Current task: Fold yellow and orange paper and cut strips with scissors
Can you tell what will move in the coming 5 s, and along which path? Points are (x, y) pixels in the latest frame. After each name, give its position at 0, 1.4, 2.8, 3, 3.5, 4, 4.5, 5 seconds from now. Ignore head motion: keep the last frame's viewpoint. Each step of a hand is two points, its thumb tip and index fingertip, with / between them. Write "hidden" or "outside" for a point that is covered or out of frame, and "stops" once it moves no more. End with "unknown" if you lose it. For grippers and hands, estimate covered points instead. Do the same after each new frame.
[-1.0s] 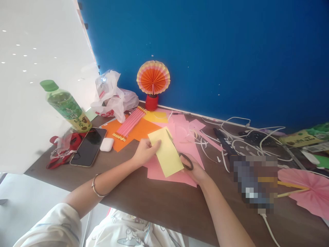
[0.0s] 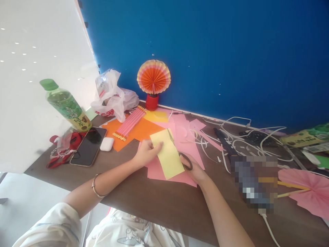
pale yellow paper sheet: (168, 154) (168, 155) (168, 156) (168, 156) (157, 135) (133, 115) (146, 120) (148, 122)
black-handled scissors: (180, 155) (180, 155) (179, 153) (179, 154) (188, 146) (213, 142) (217, 142) (216, 141)
left hand: (164, 143)/(162, 152) (166, 144)/(163, 152) (165, 143)/(162, 153) (164, 143)/(163, 152) (147, 128)/(148, 133) (129, 118)/(133, 121) (142, 124)/(147, 125) (148, 137)/(151, 134)
right hand: (179, 153)/(168, 150) (178, 154)/(168, 150) (177, 154)/(168, 153) (177, 154)/(169, 153) (187, 149)/(185, 157) (203, 146)/(207, 148) (212, 150)/(215, 148) (178, 156)/(175, 154)

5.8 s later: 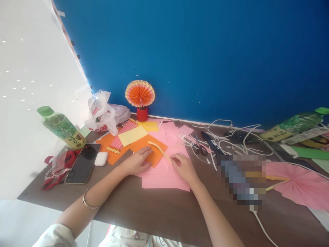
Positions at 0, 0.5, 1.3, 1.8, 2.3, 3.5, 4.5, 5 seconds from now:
pale yellow paper sheet: (133, 135) (133, 135) (133, 135) (138, 137) (144, 139) (158, 123) stops
narrow yellow paper strip: (159, 148) (159, 148) (205, 139) (196, 141) stops
orange paper sheet: (150, 150) (150, 150) (155, 152) (152, 155) (152, 161) (156, 147) stops
left hand: (149, 163)/(153, 151) (151, 165)/(155, 154) (141, 159)/(151, 150) (136, 145)/(140, 143) (135, 146)/(142, 142) (151, 158)/(153, 150) (148, 158)/(152, 158) (148, 159)/(149, 159)
right hand: (173, 160)/(170, 160) (169, 163)/(165, 160) (206, 152)/(206, 150) (200, 150)/(199, 147) (162, 167)/(159, 157) (159, 161)/(162, 152) (161, 160)/(160, 154) (167, 160)/(164, 162)

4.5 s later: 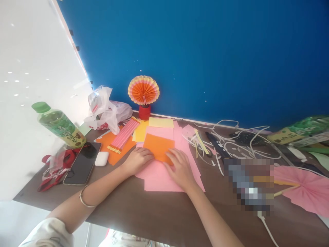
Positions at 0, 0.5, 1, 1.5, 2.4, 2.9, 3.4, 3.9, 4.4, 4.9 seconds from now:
left hand: (151, 159)/(155, 159) (151, 160)/(152, 161) (149, 156)/(145, 160) (148, 155)/(145, 159) (148, 156)/(144, 160) (148, 156)/(145, 159) (146, 156)/(144, 159) (150, 164)/(155, 164) (163, 176)/(159, 157) (159, 174)/(158, 157)
right hand: (165, 162)/(164, 155) (170, 162)/(168, 164) (171, 158)/(173, 162) (171, 158)/(175, 163) (170, 158)/(175, 163) (171, 158)/(175, 163) (171, 158)/(176, 163) (171, 159)/(175, 163) (173, 158)/(172, 158) (161, 171)/(160, 157)

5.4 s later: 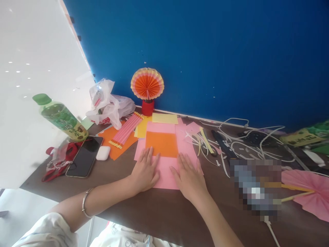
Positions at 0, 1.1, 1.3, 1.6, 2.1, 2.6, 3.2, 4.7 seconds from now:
orange paper sheet: (162, 144) (163, 147) (164, 150) (167, 152) (158, 139) (164, 149) (165, 152) (163, 148)
left hand: (160, 170)/(160, 153) (158, 157)/(160, 157) (159, 159)/(160, 160) (158, 160)/(161, 161) (145, 145)/(149, 146) (157, 158)/(160, 158) (156, 162)/(153, 164) (154, 157)/(154, 157)
right hand: (172, 167)/(178, 155) (168, 161)/(165, 162) (167, 164)/(167, 168) (170, 165)/(171, 172) (188, 160)/(187, 166) (174, 162)/(170, 162) (179, 163)/(171, 163) (171, 164)/(169, 167)

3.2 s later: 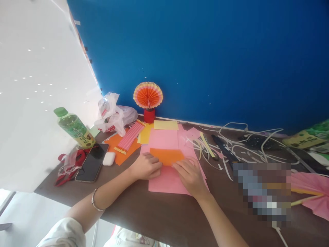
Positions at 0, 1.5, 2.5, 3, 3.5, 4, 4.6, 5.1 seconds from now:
left hand: (158, 167)/(156, 168) (156, 162)/(156, 163) (152, 156)/(148, 159) (151, 157)/(150, 157) (158, 171)/(162, 165) (163, 182)/(166, 163) (164, 185)/(164, 162) (162, 177)/(165, 162)
right hand: (180, 166)/(172, 167) (172, 168)/(171, 171) (174, 164)/(179, 172) (173, 164)/(179, 172) (174, 165)/(177, 170) (166, 175)/(161, 164) (171, 175)/(177, 168) (174, 167)/(168, 166)

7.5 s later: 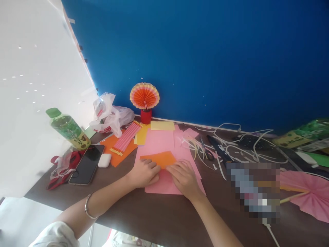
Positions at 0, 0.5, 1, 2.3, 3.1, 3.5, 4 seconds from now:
orange paper sheet: (158, 160) (185, 148) (164, 153) stops
left hand: (155, 171)/(153, 173) (148, 165)/(147, 168) (152, 153)/(153, 152) (152, 163)/(151, 160) (150, 162)/(150, 162) (149, 163)/(148, 163) (147, 167)/(152, 168)
right hand: (173, 169)/(166, 170) (196, 159)/(189, 158) (173, 168)/(166, 166) (168, 167)/(168, 169) (165, 168)/(165, 171) (166, 168)/(167, 171) (171, 173)/(164, 175)

